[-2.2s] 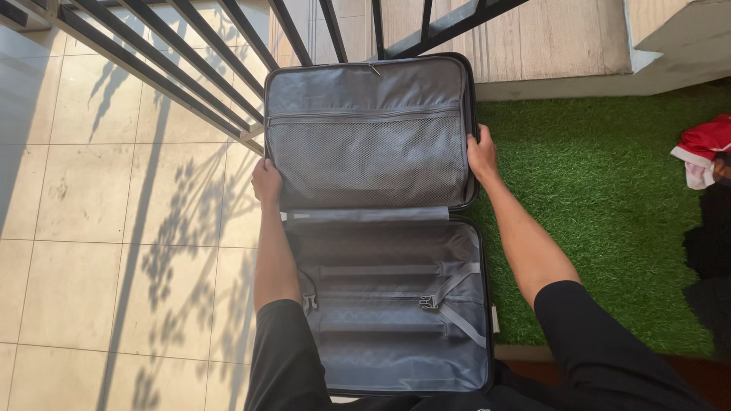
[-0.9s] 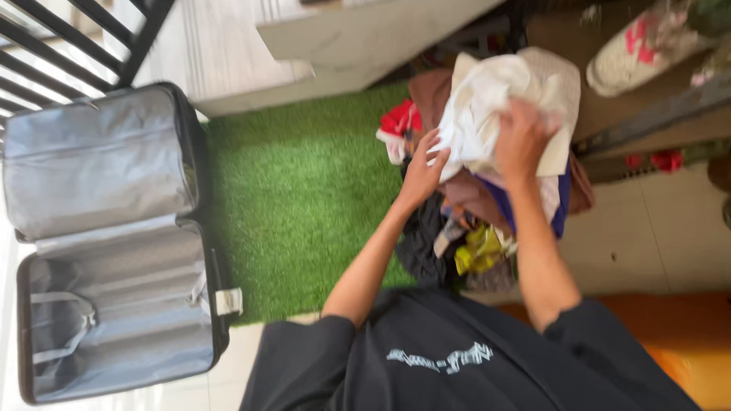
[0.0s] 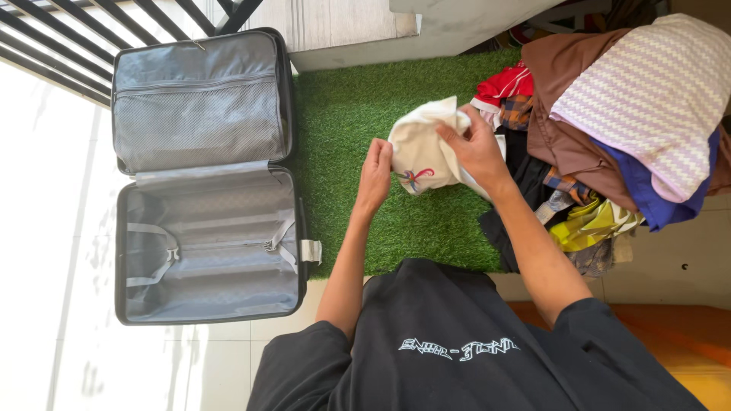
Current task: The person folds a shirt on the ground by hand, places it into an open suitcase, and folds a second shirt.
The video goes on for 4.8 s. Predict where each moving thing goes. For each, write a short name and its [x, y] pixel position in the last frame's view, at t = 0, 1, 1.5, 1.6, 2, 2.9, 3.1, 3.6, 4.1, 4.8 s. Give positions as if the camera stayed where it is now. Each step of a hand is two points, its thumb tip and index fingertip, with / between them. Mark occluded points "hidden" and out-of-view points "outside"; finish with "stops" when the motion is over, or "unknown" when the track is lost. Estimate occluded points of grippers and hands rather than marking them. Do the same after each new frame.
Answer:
white T-shirt with colorful logo: [434, 146] [399, 161] [414, 153] [408, 167] [407, 169] [397, 184] [406, 196] [414, 214] [416, 203] [396, 145]
left hand: [389, 144]/[389, 147] [344, 151]/[337, 134] [345, 161]/[327, 135] [370, 203]/[353, 160] [307, 142]/[322, 145] [370, 215]/[371, 232] [358, 203]/[350, 206] [358, 193]/[347, 188] [377, 155]/[396, 158] [339, 155]/[322, 125]
right hand: [438, 128]/[447, 128] [469, 125]/[466, 117] [474, 106]/[465, 99] [437, 148]/[444, 130] [468, 118]/[465, 105] [445, 195]/[444, 203] [449, 195]/[455, 190] [420, 186]/[428, 170] [400, 163]/[402, 150] [486, 135]/[477, 121]

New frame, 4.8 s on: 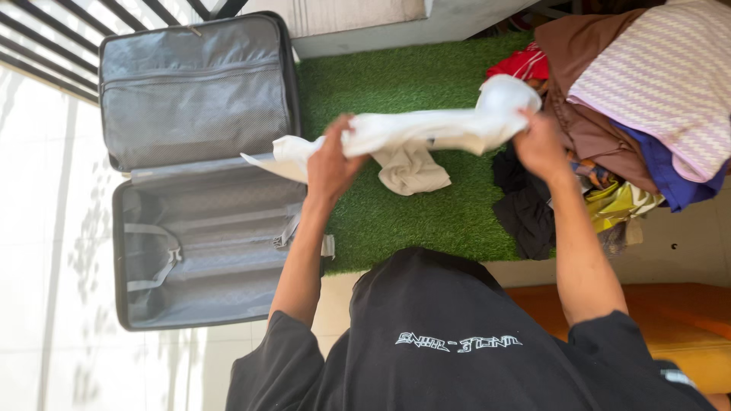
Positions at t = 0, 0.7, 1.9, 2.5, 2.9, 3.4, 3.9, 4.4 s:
white T-shirt with colorful logo: [411, 139] [422, 167] [425, 122] [423, 142] [419, 154] [416, 163] [416, 159] [409, 152]
left hand: [367, 154]/[348, 122] [374, 113]/[366, 123] [359, 182]/[363, 175] [362, 213]/[364, 209] [368, 227]/[349, 201] [353, 156]/[340, 150] [363, 88]/[351, 74] [396, 95]/[383, 69]
right hand: [519, 128]/[509, 113] [463, 101]/[463, 107] [480, 164]/[476, 165] [490, 190]/[489, 188] [483, 218]/[503, 208] [443, 192]/[450, 173] [460, 86]/[466, 68] [425, 92]/[426, 71]

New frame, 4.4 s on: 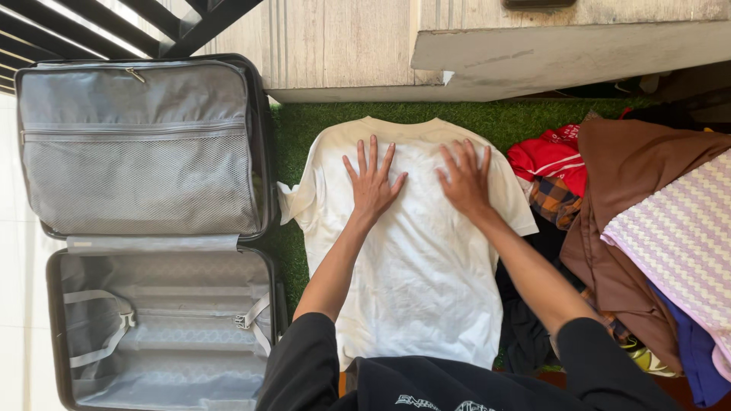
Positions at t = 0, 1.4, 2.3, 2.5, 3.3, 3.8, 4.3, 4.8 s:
white T-shirt with colorful logo: [409, 240] [409, 240] [410, 234] [414, 237] [420, 254] [440, 240] stops
left hand: [403, 169]/[391, 138] [379, 175]/[373, 146] [309, 198]/[298, 168] [314, 179]/[309, 172] [350, 346]/[316, 320] [424, 371]/[406, 326] [363, 130]/[347, 123] [363, 127]/[355, 126]
right hand: [440, 170]/[444, 145] [422, 170]/[427, 142] [398, 250]/[407, 232] [400, 304]/[403, 290] [359, 159]/[354, 147] [455, 173]/[466, 158] [397, 139]/[403, 121] [392, 166]/[393, 155]

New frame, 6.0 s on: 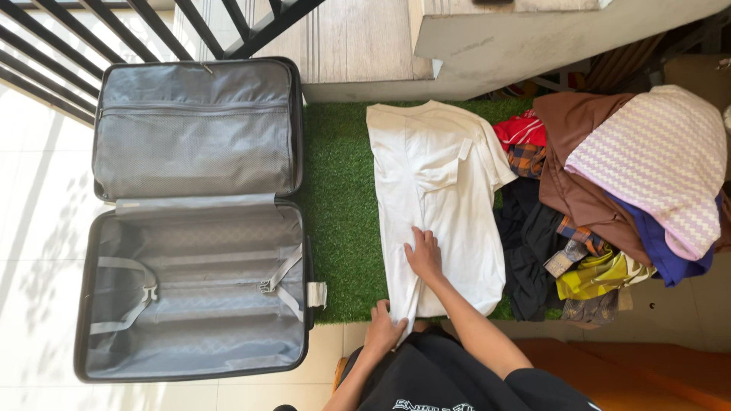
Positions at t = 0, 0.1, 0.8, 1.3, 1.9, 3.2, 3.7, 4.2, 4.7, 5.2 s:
white T-shirt with colorful logo: [437, 205] [438, 209] [439, 203] [440, 208] [444, 204] [436, 205] [427, 194] [430, 202] stops
left hand: [405, 319]/[386, 301] [413, 332]/[389, 318] [410, 311]/[387, 294] [407, 315]/[399, 304] [405, 317]/[401, 316] [369, 117]/[361, 117] [372, 118]/[354, 101] [394, 280]/[375, 260] [401, 315]/[385, 305] [399, 321]/[398, 317]
right hand: [406, 247]/[415, 229] [406, 248]/[414, 230] [416, 292]/[426, 285] [431, 323]/[425, 310] [422, 325]/[419, 316] [406, 121]/[411, 110] [393, 127]/[398, 107] [415, 277]/[424, 262] [412, 309]/[425, 299] [416, 325]/[416, 324]

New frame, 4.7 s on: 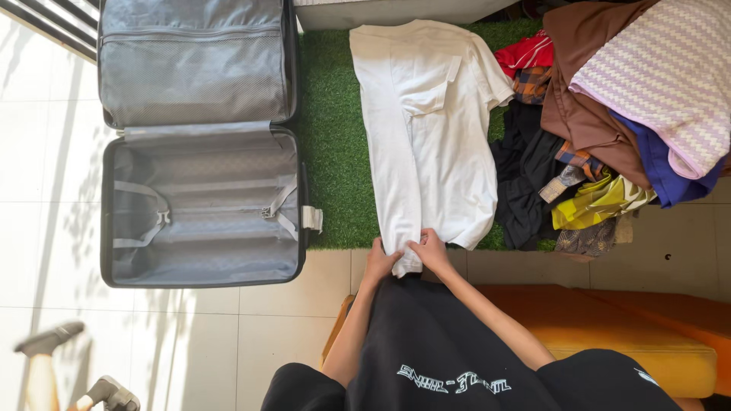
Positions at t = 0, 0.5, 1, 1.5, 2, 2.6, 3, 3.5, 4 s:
left hand: [398, 247]/[383, 238] [395, 251]/[395, 249] [383, 252]/[378, 247] [379, 155]/[372, 152] [357, 49]/[351, 49] [377, 82]/[365, 59] [380, 104]/[368, 80] [404, 183]/[385, 158] [393, 190]/[383, 167]
right hand: [408, 242]/[421, 233] [411, 255]/[412, 255] [413, 257]/[414, 258] [420, 159]/[422, 157] [391, 55]/[394, 50] [381, 76]/[382, 57] [436, 95]/[446, 73] [405, 163]/[403, 170] [395, 226]/[396, 222]

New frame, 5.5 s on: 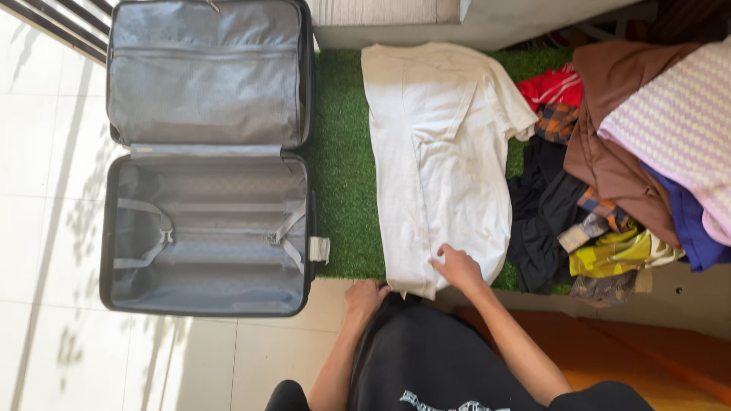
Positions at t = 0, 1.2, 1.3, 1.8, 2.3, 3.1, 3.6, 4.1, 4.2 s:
left hand: [389, 289]/[382, 285] [372, 79]/[372, 61] [371, 80]/[373, 61] [383, 89]/[378, 67] [383, 89]/[379, 66] [388, 94]/[389, 72] [400, 111]/[401, 86] [382, 158]/[371, 150] [381, 158]/[372, 150]
right hand: [432, 261]/[444, 254] [388, 147]/[383, 140] [390, 148]/[386, 141] [378, 120]/[390, 96] [408, 160]/[423, 138] [378, 154]/[388, 132] [400, 185]/[401, 173] [437, 145]/[442, 159] [438, 151]/[445, 164]

